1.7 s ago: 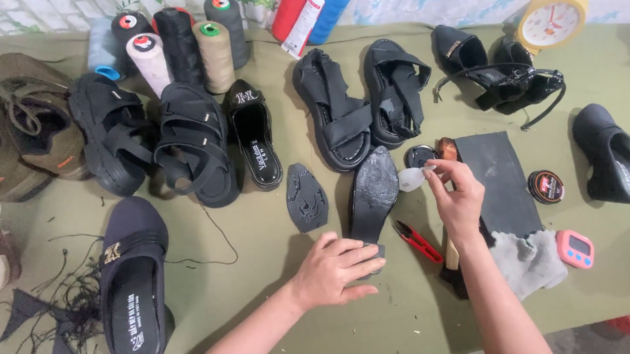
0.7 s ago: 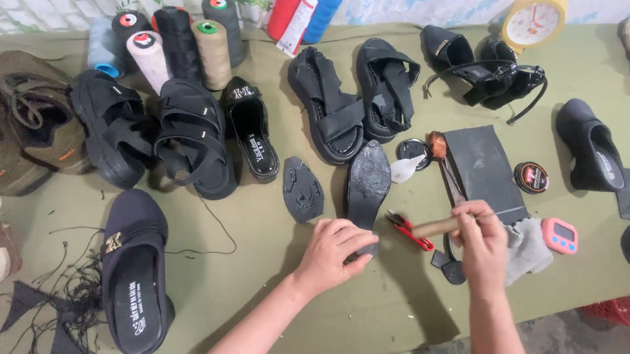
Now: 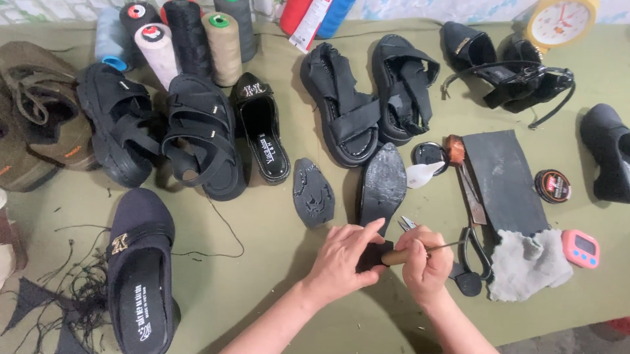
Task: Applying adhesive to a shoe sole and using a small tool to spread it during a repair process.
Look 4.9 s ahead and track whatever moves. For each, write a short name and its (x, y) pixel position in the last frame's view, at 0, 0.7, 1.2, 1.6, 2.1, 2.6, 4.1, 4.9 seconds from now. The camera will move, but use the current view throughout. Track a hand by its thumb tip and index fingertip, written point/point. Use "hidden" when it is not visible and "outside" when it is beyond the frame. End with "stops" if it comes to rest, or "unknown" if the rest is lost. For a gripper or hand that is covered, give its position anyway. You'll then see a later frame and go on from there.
wooden-handled awl: (419, 253) (427, 238) (419, 226) (420, 226) (409, 235) (406, 231) (397, 232) (400, 248)
left hand: (378, 271)/(383, 222) (383, 268)/(384, 226) (384, 266)/(384, 228) (386, 263)/(385, 227) (381, 267)/(377, 219) (381, 270)/(372, 213) (378, 268)/(374, 218) (379, 272)/(377, 219)
right hand: (417, 241)/(410, 246) (437, 221)/(423, 234) (428, 214)/(420, 224) (424, 216)/(417, 223) (416, 224)/(400, 236) (404, 219)/(394, 228) (396, 223)/(394, 236) (395, 239)/(389, 243)

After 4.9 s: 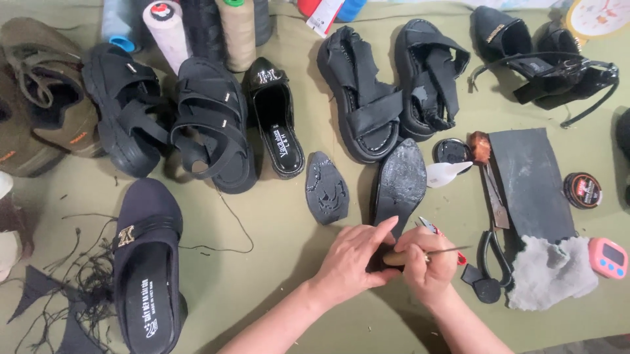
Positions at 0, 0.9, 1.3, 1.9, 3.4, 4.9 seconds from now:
wooden-handled awl: (421, 255) (433, 259) (423, 263) (433, 262) (446, 256) (413, 238)
left hand: (394, 276)/(395, 221) (396, 283)/(398, 221) (394, 286)/(401, 222) (389, 277)/(400, 231) (390, 278)/(389, 216) (390, 277)/(384, 207)
right hand: (414, 243)/(406, 247) (430, 241)/(417, 249) (411, 255)/(399, 253) (427, 249)/(419, 252) (455, 242)/(449, 244) (422, 217)/(419, 250)

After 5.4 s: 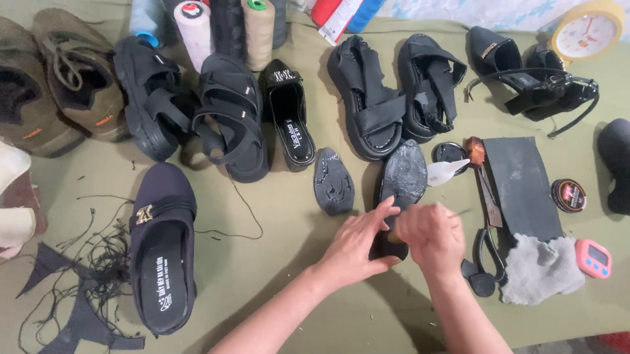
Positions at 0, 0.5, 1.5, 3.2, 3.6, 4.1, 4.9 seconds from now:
wooden-handled awl: (421, 227) (424, 236) (438, 235) (428, 222) (452, 236) (459, 235) (437, 245)
left hand: (396, 263)/(391, 194) (397, 261)/(394, 199) (400, 263)/(397, 203) (408, 270)/(389, 265) (403, 264)/(392, 263) (396, 254)/(389, 264) (394, 252)/(386, 262)
right hand: (436, 208)/(428, 239) (437, 216)/(432, 247) (450, 218)/(438, 248) (442, 201)/(435, 233) (469, 214)/(454, 248) (483, 211)/(465, 244) (446, 232)/(453, 255)

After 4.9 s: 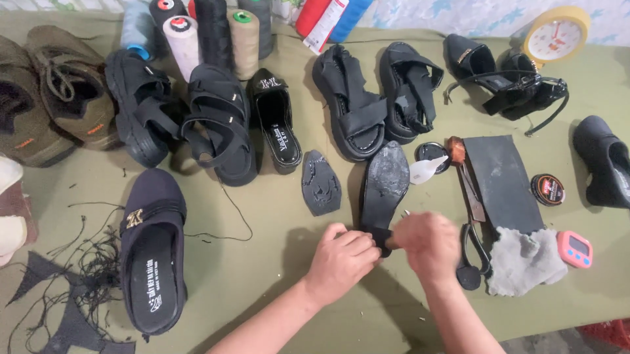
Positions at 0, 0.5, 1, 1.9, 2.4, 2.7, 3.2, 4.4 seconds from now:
wooden-handled awl: (417, 237) (416, 244) (415, 248) (396, 239) (437, 230) (422, 248) (414, 249) (421, 227)
left hand: (378, 247)/(370, 256) (383, 261)/(377, 237) (378, 261)/(373, 242) (377, 263)/(370, 206) (379, 267)/(372, 220) (381, 262)/(373, 228) (382, 258)/(382, 239) (385, 259)/(379, 246)
right hand: (425, 224)/(433, 246) (421, 225)/(417, 257) (423, 235)/(418, 265) (403, 222)/(403, 251) (470, 205)/(455, 238) (406, 228)/(401, 222) (394, 236)/(393, 233) (433, 207)/(422, 235)

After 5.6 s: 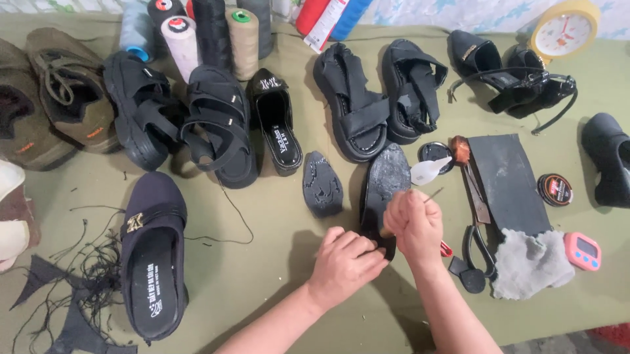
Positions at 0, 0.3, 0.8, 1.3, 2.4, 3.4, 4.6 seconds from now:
wooden-handled awl: (407, 215) (398, 206) (411, 220) (418, 233) (439, 240) (429, 256) (418, 256)
left hand: (387, 255)/(380, 255) (387, 255)/(377, 257) (387, 256)/(379, 256) (390, 261)/(381, 257) (390, 275)/(379, 229) (389, 285)/(387, 247) (387, 285)/(384, 247)
right hand: (413, 190)/(412, 223) (399, 184)/(400, 216) (419, 196)/(418, 230) (420, 210)/(423, 242) (440, 214)/(439, 245) (433, 236)/(431, 267) (408, 242)/(411, 271)

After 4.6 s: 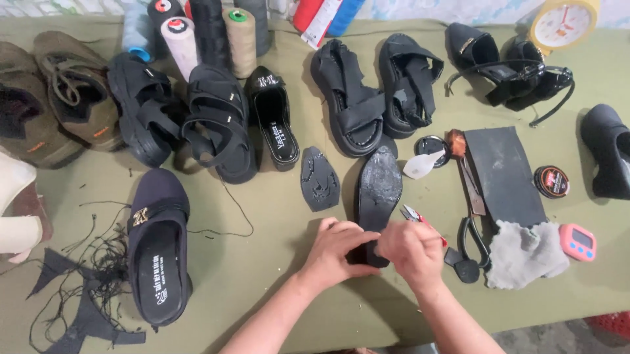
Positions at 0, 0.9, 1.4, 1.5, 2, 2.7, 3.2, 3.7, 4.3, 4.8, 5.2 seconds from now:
wooden-handled awl: (407, 245) (429, 232) (391, 218) (392, 218) (426, 229) (414, 246) (417, 232) (388, 227) (387, 237) (393, 258) (425, 263)
left hand: (380, 273)/(376, 237) (380, 268)/(379, 261) (380, 270)/(380, 261) (381, 271)/(379, 262) (377, 265)/(376, 264) (378, 267)/(366, 248) (377, 267)/(358, 227) (376, 270)/(364, 236) (375, 271)/(366, 235) (378, 271)/(373, 241) (379, 272)/(374, 240)
right hand: (397, 232)/(400, 260) (428, 212)/(429, 243) (381, 198)/(392, 223) (381, 198)/(390, 223) (430, 206)/(427, 237) (409, 234)/(416, 256) (420, 212)/(417, 242) (388, 202)/(396, 227) (377, 221)/(388, 244) (384, 252)/(390, 269) (423, 251)/(431, 271)

